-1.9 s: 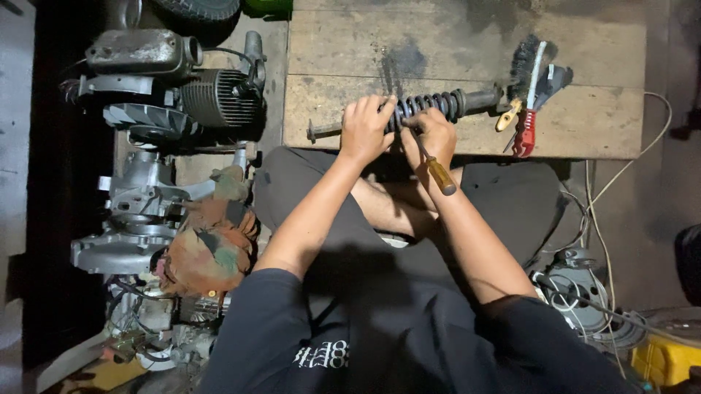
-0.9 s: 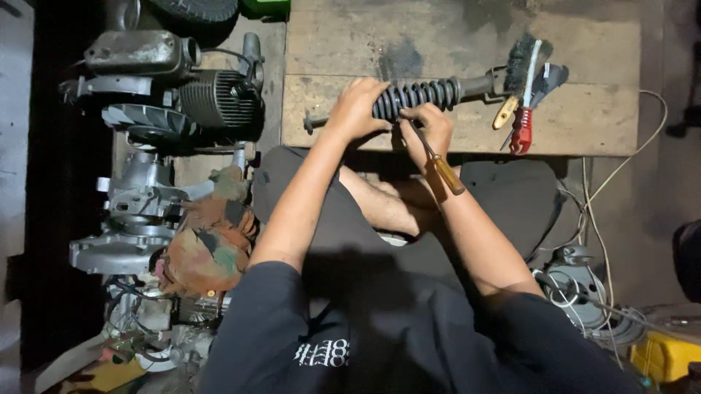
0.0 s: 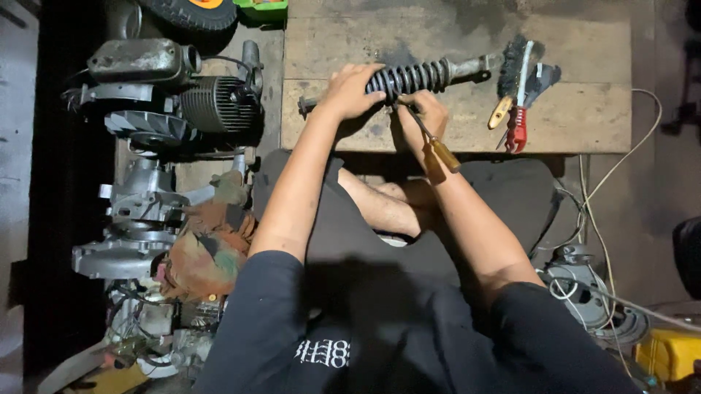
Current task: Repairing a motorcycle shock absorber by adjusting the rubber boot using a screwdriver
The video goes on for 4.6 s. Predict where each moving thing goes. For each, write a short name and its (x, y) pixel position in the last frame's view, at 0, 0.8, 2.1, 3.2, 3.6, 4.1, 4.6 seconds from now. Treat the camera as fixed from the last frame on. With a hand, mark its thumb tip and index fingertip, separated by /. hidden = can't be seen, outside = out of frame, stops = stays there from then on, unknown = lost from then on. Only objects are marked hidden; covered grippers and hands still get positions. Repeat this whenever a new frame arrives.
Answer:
left hand: (385, 94)/(384, 65) (386, 99)/(370, 62) (383, 88)/(373, 61) (387, 97)/(383, 58) (387, 95)/(383, 57) (386, 96)/(380, 63) (384, 93)/(372, 47)

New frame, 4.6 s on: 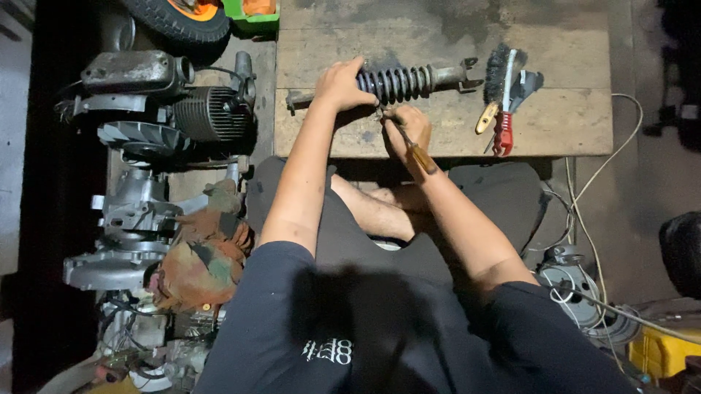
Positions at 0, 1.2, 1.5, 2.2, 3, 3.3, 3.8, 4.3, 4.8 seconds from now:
left hand: (375, 101)/(363, 58) (376, 98)/(362, 68) (376, 95)/(365, 64) (369, 113)/(370, 80) (369, 114)/(361, 56) (375, 102)/(364, 65) (377, 90)/(358, 69) (372, 104)/(354, 61) (371, 103)/(355, 64)
right hand: (386, 118)/(385, 113) (384, 113)/(384, 113) (387, 112)/(385, 110) (384, 109)/(385, 114) (385, 105)/(389, 110) (390, 118)/(388, 120) (391, 110)/(385, 107) (383, 99)/(380, 96) (381, 97)/(379, 93)

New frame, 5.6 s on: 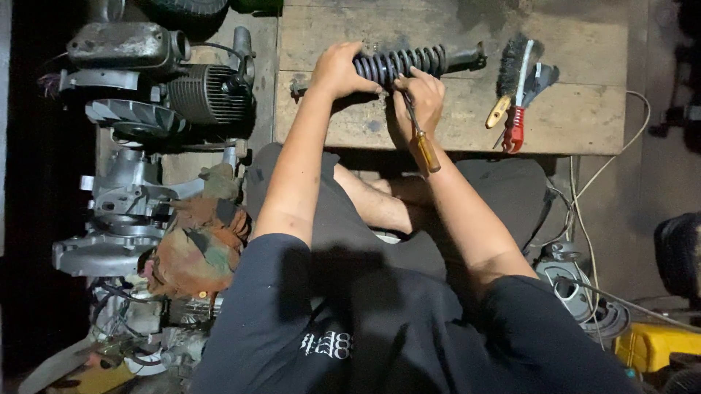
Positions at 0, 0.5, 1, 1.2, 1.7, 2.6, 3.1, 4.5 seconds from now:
amber-handled screwdriver: (417, 134) (419, 120) (433, 132) (443, 127) (424, 134) (417, 145) (426, 138) (435, 132)
left hand: (380, 91)/(362, 56) (381, 87)/(362, 42) (379, 87)/(367, 55) (375, 93)/(370, 59) stops
right hand: (399, 89)/(397, 86) (397, 77)/(394, 74) (403, 99)/(403, 99) (404, 87)/(402, 86) (400, 99)/(398, 93) (400, 101)/(396, 101) (399, 94)/(396, 94) (399, 89)/(401, 90)

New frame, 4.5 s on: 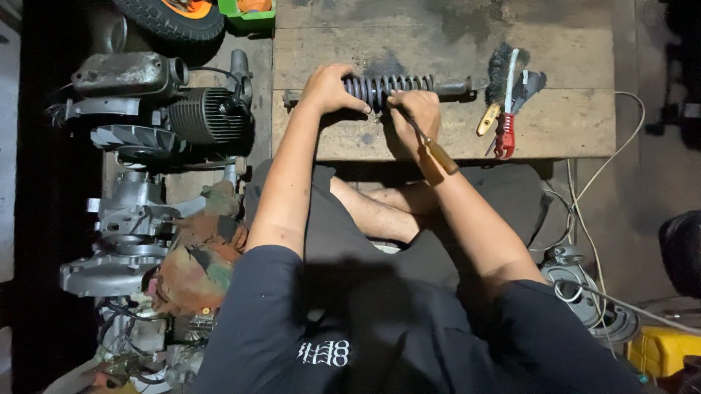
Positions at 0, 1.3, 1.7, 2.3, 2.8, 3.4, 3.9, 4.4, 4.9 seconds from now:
amber-handled screwdriver: (427, 142) (418, 144) (413, 135) (419, 147) (423, 157) (411, 136) (413, 143) stops
right hand: (390, 103)/(392, 103) (387, 105)/(388, 105) (386, 100)/(383, 98) (390, 116)/(387, 113) (397, 122)/(396, 117) (383, 97)/(383, 88) (385, 104)/(384, 96) stops

